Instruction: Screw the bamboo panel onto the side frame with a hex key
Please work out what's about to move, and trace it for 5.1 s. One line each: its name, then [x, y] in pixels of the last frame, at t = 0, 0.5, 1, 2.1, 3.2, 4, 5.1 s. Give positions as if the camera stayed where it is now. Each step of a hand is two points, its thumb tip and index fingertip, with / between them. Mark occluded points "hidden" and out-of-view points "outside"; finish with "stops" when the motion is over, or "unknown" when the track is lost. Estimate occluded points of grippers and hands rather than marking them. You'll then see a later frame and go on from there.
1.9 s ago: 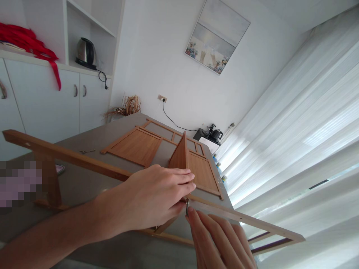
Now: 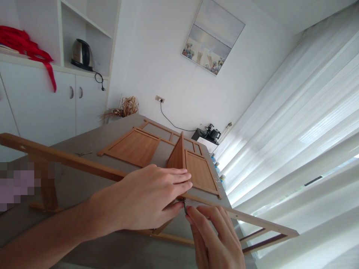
right hand: [194, 217]/[188, 211] [204, 218]/[188, 210] [196, 219]/[186, 211] [199, 221]/[188, 212] [205, 219]/[190, 211] [195, 221]/[187, 211] [195, 222]/[183, 212]

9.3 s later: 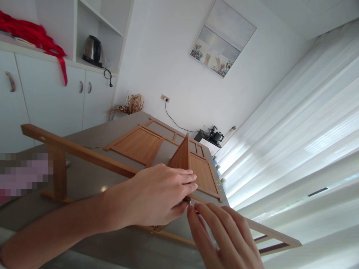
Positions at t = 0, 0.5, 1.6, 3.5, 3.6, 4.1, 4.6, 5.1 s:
right hand: [200, 219]/[190, 212] [191, 228]/[184, 211] [201, 223]/[192, 213] [210, 223]/[192, 210] [206, 221]/[193, 211] [179, 230]/[186, 207] [207, 221]/[192, 211] [201, 221]/[190, 214]

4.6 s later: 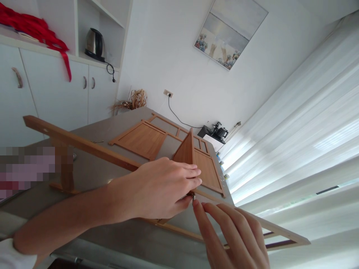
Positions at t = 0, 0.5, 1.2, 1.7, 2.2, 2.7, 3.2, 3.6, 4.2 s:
right hand: [213, 217]/[197, 206] [206, 217]/[194, 209] [204, 215]/[197, 207] [207, 220]/[198, 211] [204, 218]/[195, 209] [209, 215]/[196, 206] [203, 213]/[196, 207] [204, 217]/[197, 211] [209, 215]/[196, 205]

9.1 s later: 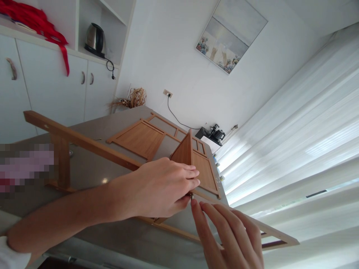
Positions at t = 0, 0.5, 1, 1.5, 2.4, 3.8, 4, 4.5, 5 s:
small metal hex key: [192, 197] [193, 198] [192, 197] [192, 197] [192, 198] [194, 198] [194, 198] [194, 196] [194, 206]

